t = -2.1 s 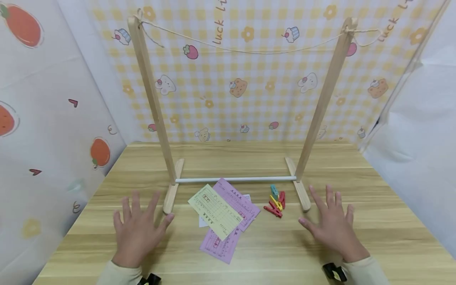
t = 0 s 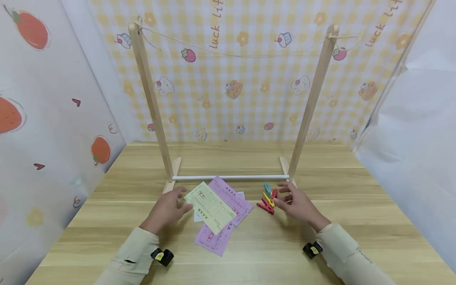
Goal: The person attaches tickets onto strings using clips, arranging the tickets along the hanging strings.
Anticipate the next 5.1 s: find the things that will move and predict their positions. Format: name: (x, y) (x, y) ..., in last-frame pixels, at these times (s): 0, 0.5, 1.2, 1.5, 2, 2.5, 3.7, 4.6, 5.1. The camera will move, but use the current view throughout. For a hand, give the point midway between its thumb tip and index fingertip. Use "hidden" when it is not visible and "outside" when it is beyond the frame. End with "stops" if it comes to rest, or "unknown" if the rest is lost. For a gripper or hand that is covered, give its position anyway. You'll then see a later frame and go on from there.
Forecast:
light green ticket: (210, 207) (210, 207) (210, 207) (210, 207) (212, 208) (213, 207) (212, 204) (212, 199) (212, 195)
left hand: (185, 198) (190, 199) (192, 197) (191, 200) (193, 203) (194, 201) (196, 192) (197, 187) (196, 184)
right hand: (274, 192) (269, 195) (268, 193) (268, 193) (269, 194) (269, 198) (269, 202) (270, 199) (269, 195)

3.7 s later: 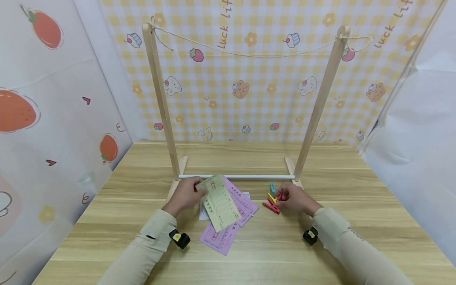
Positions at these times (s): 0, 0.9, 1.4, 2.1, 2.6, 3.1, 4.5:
light green ticket: (219, 203) (219, 198) (218, 194) (216, 185) (209, 180) (207, 177) (204, 163)
red clothespin: (280, 196) (279, 194) (279, 194) (278, 192) (276, 188) (273, 185) (268, 175)
left hand: (203, 191) (203, 186) (203, 182) (198, 174) (198, 166) (194, 157) (195, 146)
right hand: (275, 202) (276, 199) (275, 195) (274, 190) (276, 183) (272, 180) (267, 175)

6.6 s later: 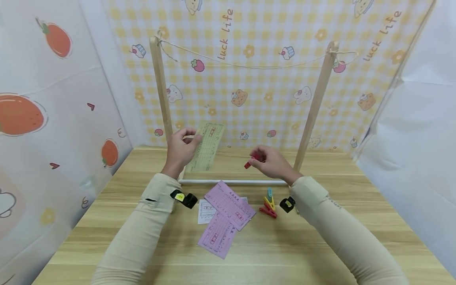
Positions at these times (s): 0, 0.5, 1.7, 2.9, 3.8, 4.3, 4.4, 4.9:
light green ticket: (205, 146) (204, 142) (206, 129) (203, 116) (202, 109) (199, 104) (199, 104) (197, 99)
red clothespin: (252, 162) (248, 152) (239, 131) (235, 115) (233, 105) (231, 98) (231, 97) (231, 91)
left hand: (197, 135) (193, 130) (194, 115) (190, 101) (188, 94) (184, 88) (184, 88) (180, 83)
right hand: (247, 160) (244, 150) (237, 131) (232, 115) (229, 104) (226, 93) (226, 92) (226, 83)

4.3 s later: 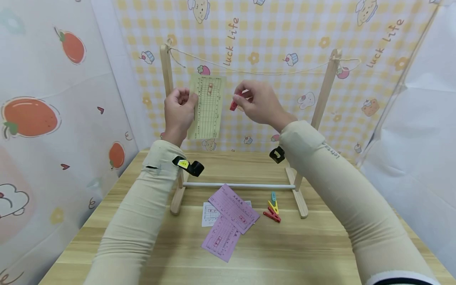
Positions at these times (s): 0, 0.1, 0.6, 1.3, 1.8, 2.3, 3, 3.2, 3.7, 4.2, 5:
light green ticket: (206, 108) (206, 108) (204, 103) (202, 96) (201, 96) stops
red clothespin: (237, 102) (236, 101) (236, 96) (235, 82) (232, 75) (229, 67) (220, 48) (216, 49) (208, 48) (203, 49) (200, 55)
left hand: (192, 93) (191, 92) (188, 88) (186, 81) (184, 80) (186, 78) (181, 75) stops
right hand: (232, 98) (232, 97) (232, 88) (230, 74) (227, 65) (224, 55) (222, 39) (220, 39) (213, 36) (207, 36) (203, 42)

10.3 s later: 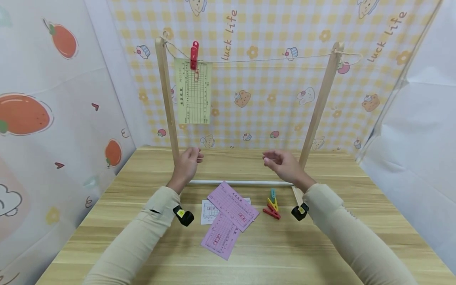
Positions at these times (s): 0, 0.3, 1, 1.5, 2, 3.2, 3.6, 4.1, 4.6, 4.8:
left hand: (196, 149) (201, 156) (213, 171) (216, 175) (216, 181) (218, 198) (218, 203) (217, 202) stops
right hand: (261, 158) (260, 170) (259, 191) (261, 200) (261, 206) (264, 216) stops

